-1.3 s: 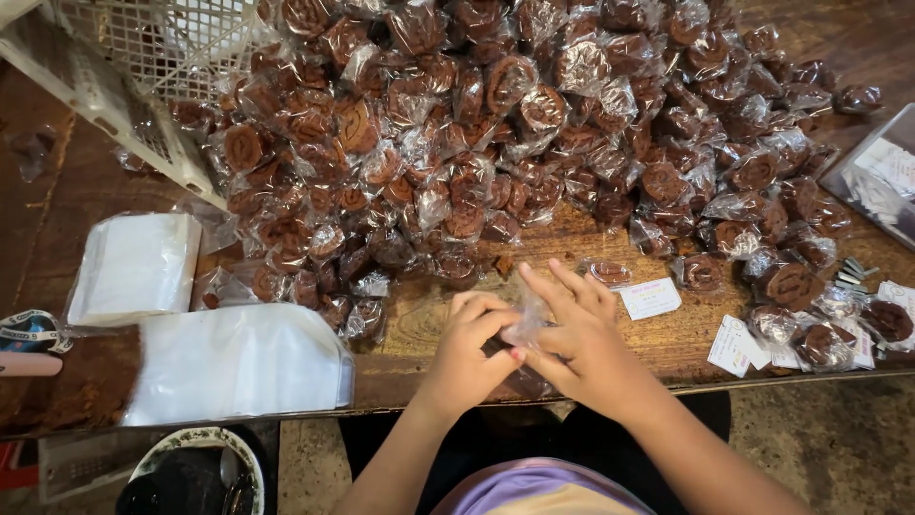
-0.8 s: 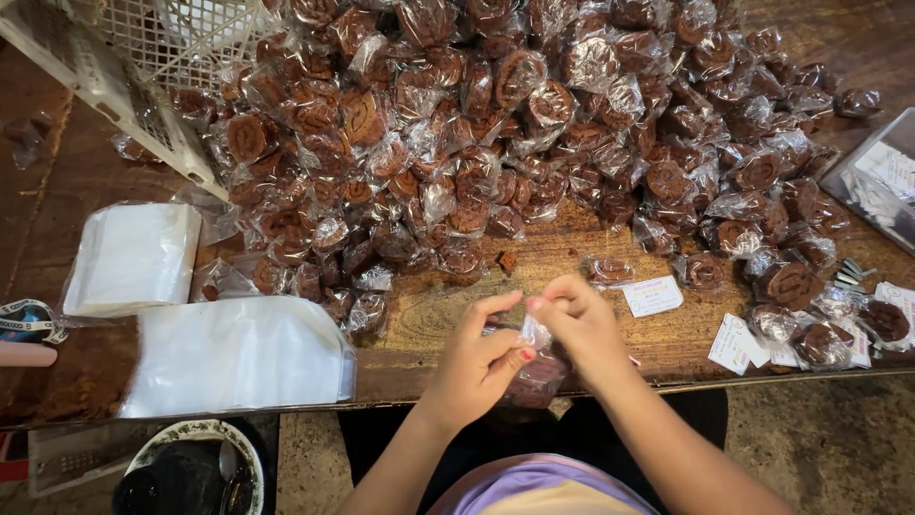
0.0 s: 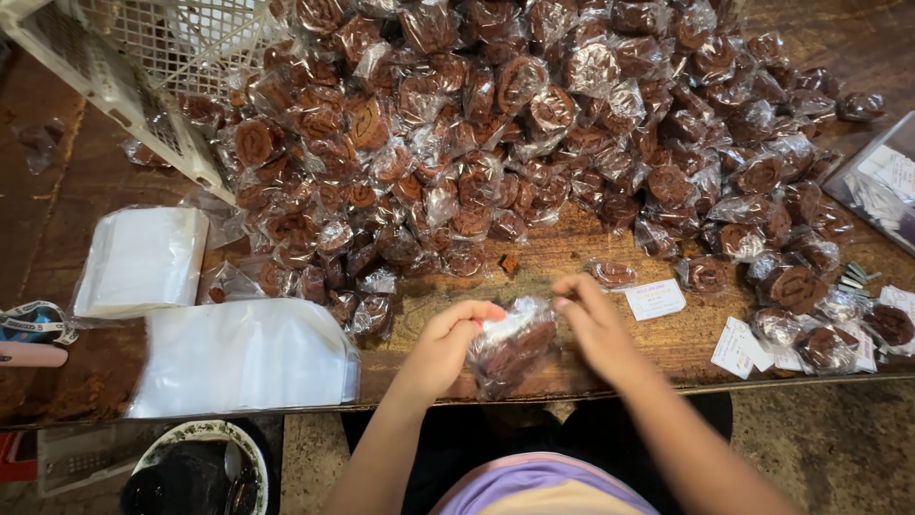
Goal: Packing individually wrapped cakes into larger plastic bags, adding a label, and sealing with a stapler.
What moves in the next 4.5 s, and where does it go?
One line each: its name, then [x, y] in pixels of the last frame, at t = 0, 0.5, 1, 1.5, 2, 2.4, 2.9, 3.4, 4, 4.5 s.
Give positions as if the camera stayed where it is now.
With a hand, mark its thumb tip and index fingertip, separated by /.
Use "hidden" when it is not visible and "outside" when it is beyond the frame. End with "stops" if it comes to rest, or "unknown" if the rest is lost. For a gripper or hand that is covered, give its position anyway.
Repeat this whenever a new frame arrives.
clear bag filled with cakes: [512, 346] [554, 351] [526, 365] [539, 376] [526, 343] [546, 370] hidden hidden hidden hidden
small pink and metal stapler: hidden [632, 302] [536, 363] [567, 333] [584, 280] [623, 323] stops
empty clear plastic bag: [246, 358] [246, 358] [246, 358] [246, 358] [246, 358] [246, 358] [246, 358] [245, 351] [324, 316] [436, 317]
handful of wrapped chocolate cakes: [703, 275] [703, 275] [703, 275] [703, 275] [703, 275] [703, 275] [703, 275] [750, 230] [633, 272] [541, 357]
left hand: [479, 326]/[502, 313] [536, 364]/[540, 335] [527, 368]/[520, 321] [534, 371]/[535, 364] [476, 332]/[485, 332] [480, 336]/[490, 343] [342, 367]/[330, 368] [326, 361]/[316, 367] [375, 344]/[383, 336] [514, 382]/[518, 316]
right hand: [558, 307]/[553, 306] [607, 293]/[612, 302] [528, 367]/[531, 368] [551, 327]/[540, 332] [579, 299]/[564, 269] [589, 357]/[558, 305] [799, 267]/[802, 255] [784, 231]/[783, 217] [634, 295]/[617, 262] [527, 334]/[514, 341]

